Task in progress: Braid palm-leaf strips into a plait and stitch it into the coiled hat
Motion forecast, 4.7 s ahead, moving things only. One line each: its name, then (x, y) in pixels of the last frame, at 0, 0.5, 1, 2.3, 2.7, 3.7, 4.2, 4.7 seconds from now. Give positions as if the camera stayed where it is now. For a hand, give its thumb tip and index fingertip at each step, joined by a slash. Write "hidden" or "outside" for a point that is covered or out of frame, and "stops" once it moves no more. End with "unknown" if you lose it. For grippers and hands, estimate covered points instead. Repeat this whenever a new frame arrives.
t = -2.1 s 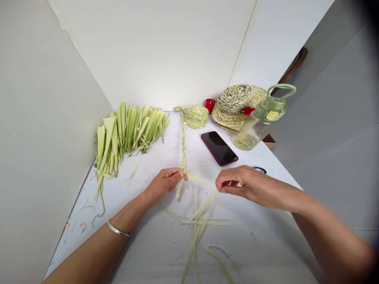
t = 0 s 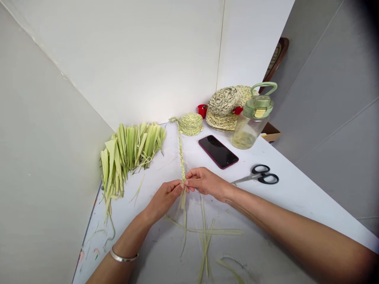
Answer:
left hand: (186, 182)/(187, 194) (187, 193)/(185, 206) (192, 192)/(186, 204) (190, 184)/(188, 199) (192, 184)/(192, 195) stops
right hand: (184, 184)/(187, 185) (183, 184)/(185, 185) (187, 182)/(191, 181) (193, 189)/(190, 202) (193, 199)/(194, 207) unknown

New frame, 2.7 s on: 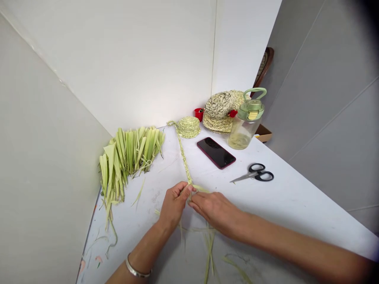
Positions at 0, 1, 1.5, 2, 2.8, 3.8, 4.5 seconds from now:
long green palm-leaf strip: (210, 254) (210, 254) hidden hidden (247, 221) (184, 220) (178, 219)
thin palm-leaf strip: (205, 214) (205, 214) (205, 214) (205, 214) (221, 210) (176, 228) hidden

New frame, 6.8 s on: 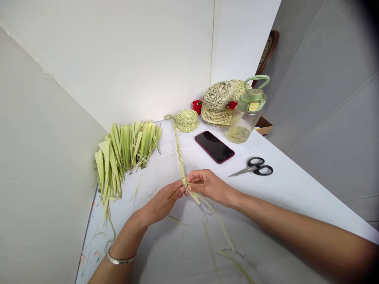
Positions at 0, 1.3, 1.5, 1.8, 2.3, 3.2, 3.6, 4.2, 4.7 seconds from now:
braided palm-leaf plait: (180, 159) (180, 157) (168, 151) (169, 150) (170, 153) (179, 158) (179, 159) (181, 158) (169, 153)
flat pale palm-leaf strip: (227, 234) (227, 234) (227, 234) (227, 234) (227, 234) (230, 186) (194, 210) (183, 203) hidden
curved palm-leaf strip: (237, 264) (237, 264) (242, 265) (248, 265) (235, 240) stops
left hand: (187, 186)/(183, 198) (187, 181)/(186, 192) (170, 173)/(169, 183) (170, 173)/(169, 184) (171, 174)/(169, 187) (188, 183)/(189, 195) (191, 184)/(183, 197) (190, 184)/(185, 196) (169, 176)/(165, 186)
right hand: (185, 187)/(188, 188) (209, 210)/(213, 215) (228, 282)/(199, 233) (180, 255)/(167, 216) (219, 189)/(224, 194) (219, 161)/(221, 162) (184, 188)/(188, 191) (185, 190)/(195, 186) (211, 208)/(213, 215)

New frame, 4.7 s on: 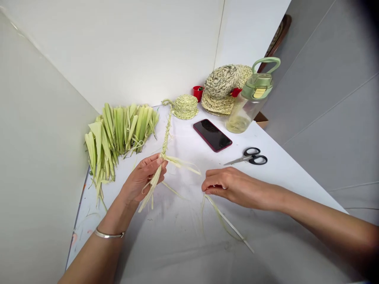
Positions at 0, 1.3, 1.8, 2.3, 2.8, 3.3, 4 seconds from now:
braided palm-leaf plait: (166, 136) (175, 139) (177, 144) (178, 143) (177, 147) (178, 142) (178, 143)
left hand: (166, 159)/(161, 169) (183, 170)/(180, 180) (185, 173)/(187, 181) (184, 176)/(177, 184) (180, 181)/(177, 196) (188, 183)/(182, 199) (184, 173)/(179, 186)
right hand: (205, 192)/(207, 198) (182, 163)/(184, 167) (181, 175)/(183, 174) (180, 174)/(186, 177) (182, 174)/(183, 175) (182, 172)/(186, 169) (183, 174)/(186, 177)

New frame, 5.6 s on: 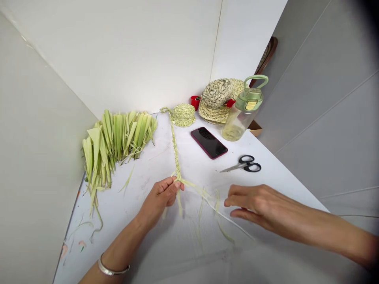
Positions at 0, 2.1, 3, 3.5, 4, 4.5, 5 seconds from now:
braided palm-leaf plait: (176, 152) (174, 153) (169, 145) (174, 152) (175, 156) (175, 158) (170, 146)
bent pale palm-leaf strip: hidden hidden hidden hidden hidden (116, 134) (133, 149)
left hand: (181, 180)/(182, 190) (184, 183)/(184, 193) (180, 189)/(184, 194) stops
right hand: (230, 211)/(237, 214) (256, 147)/(253, 151) (126, 162)/(131, 169) unknown

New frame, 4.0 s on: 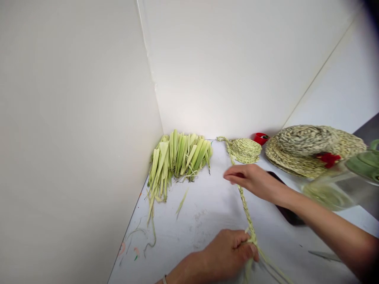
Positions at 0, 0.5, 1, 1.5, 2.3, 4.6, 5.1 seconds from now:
braided palm-leaf plait: (244, 201) (244, 203) (239, 186) (243, 200) (249, 201) (249, 203) (246, 195)
bent pale palm-leaf strip: hidden (193, 158) (192, 171) (253, 197) (306, 267) hidden outside
left hand: (253, 250)/(259, 266) (249, 249)/(262, 266) (253, 248)/(259, 264) (256, 247)/(254, 261) (259, 246)/(250, 259) (263, 248)/(252, 260) (264, 247)/(256, 261)
right hand: (227, 177)/(228, 183) (196, 161)/(197, 165) (188, 169)/(188, 168) (268, 205)/(263, 209) outside unknown

